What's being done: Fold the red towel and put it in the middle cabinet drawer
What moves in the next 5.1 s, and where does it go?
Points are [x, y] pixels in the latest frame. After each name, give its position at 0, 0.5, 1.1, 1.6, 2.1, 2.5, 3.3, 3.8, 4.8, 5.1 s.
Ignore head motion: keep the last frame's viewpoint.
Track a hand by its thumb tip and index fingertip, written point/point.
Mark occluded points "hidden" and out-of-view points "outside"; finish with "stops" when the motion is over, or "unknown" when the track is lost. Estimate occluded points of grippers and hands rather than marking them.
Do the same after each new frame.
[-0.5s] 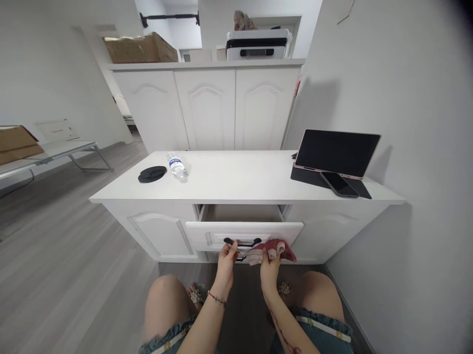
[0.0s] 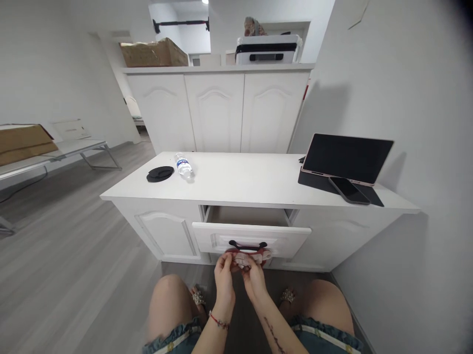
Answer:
red patterned towel: [248, 259] [206, 245] [246, 239] [280, 242] [279, 263] [250, 300] [248, 303] [246, 308] [249, 310] [251, 311]
white drawer with black handle: [250, 240] [250, 240] [250, 240] [248, 239] [249, 236] [247, 228] [246, 219] stops
white drawer with black handle: [247, 260] [247, 260] [247, 260] [247, 260] [247, 260] [247, 260] [247, 260] [247, 260] [247, 260] [248, 240]
right hand: [245, 256]/[248, 254] [212, 246]/[214, 248] [256, 242]/[257, 242] [293, 245]/[293, 243] [285, 266]/[287, 263] [259, 300]/[258, 297] [253, 301]/[255, 299] [251, 304]/[251, 297] [253, 303]/[252, 296] [256, 305]/[255, 297]

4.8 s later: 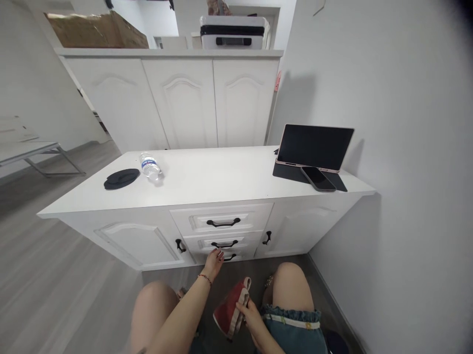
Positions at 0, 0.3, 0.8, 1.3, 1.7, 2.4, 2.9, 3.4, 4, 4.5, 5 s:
red patterned towel: [232, 309] [234, 309] [243, 300] [256, 291] [263, 275] [245, 257] [224, 258] [206, 266] [209, 247] [229, 241] [240, 247]
white drawer with black handle: [225, 242] [225, 241] [225, 249] [225, 262] [224, 271] [224, 285] [223, 289] [222, 294] [222, 297] stops
left hand: [221, 248]/[218, 248] [222, 244]/[220, 245] [222, 250]/[221, 254] [223, 264]/[223, 267] [224, 272]/[223, 276] [223, 288]/[224, 291] [223, 292]/[225, 296] [223, 298]/[225, 299] [223, 302]/[224, 305] stops
right hand: [236, 302]/[236, 293] [239, 303]/[238, 294] [248, 292]/[247, 284] [266, 283]/[261, 281] [270, 265]/[269, 258] [247, 248]/[245, 245] [223, 278]/[220, 270] [211, 277]/[205, 277] [213, 254]/[205, 252] [231, 246]/[225, 241] [235, 255]/[232, 252]

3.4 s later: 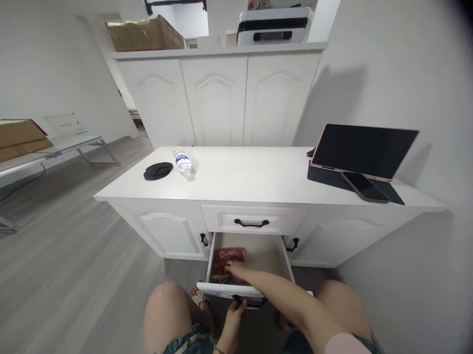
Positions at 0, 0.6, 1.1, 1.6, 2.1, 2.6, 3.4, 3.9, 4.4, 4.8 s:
red patterned towel: [228, 264] [230, 245] [251, 242] [262, 249] [262, 264] [231, 269] [216, 258] [228, 273] [248, 264] [272, 264]
white drawer with black handle: [251, 295] [251, 301] [250, 300] [251, 300] [251, 301] [250, 297] [254, 279] [256, 267] [252, 267] [250, 267]
right hand: [232, 275]/[226, 274] [235, 252]/[226, 249] [253, 247]/[246, 241] [257, 257]/[254, 253] [244, 266]/[246, 260] [233, 283]/[229, 282] [224, 268]/[216, 263] [236, 281]/[226, 274] [262, 280]/[248, 270] [286, 284]/[273, 268]

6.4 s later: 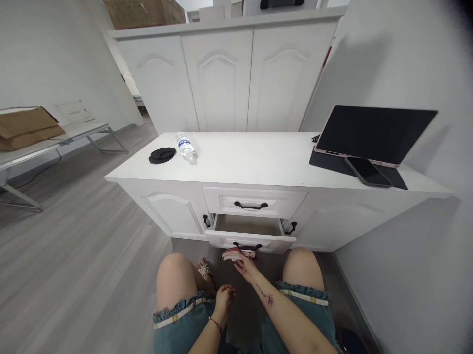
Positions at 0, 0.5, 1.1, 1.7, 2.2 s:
red patterned towel: [238, 254] [221, 246] [232, 244] [263, 247] [282, 249]
right hand: [238, 254]/[240, 253] [225, 244]/[224, 245] [239, 240]/[238, 240] [273, 241]/[271, 240] [286, 247]/[287, 246]

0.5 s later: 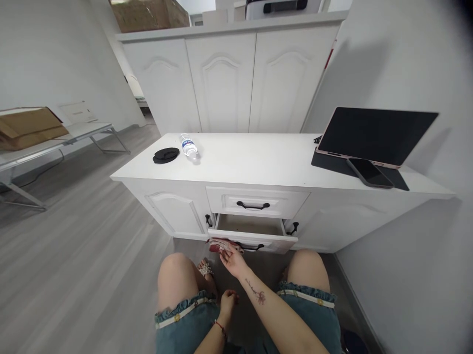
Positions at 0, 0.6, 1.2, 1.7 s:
red patterned towel: [224, 246] [235, 244] [266, 246] [285, 249]
left hand: [237, 297]/[236, 294] [241, 298]/[239, 295] [249, 290]/[246, 288] [244, 248]/[245, 249]
right hand: [228, 244]/[227, 245] [242, 239]/[241, 239] [275, 241]/[273, 240] [288, 247]/[290, 247]

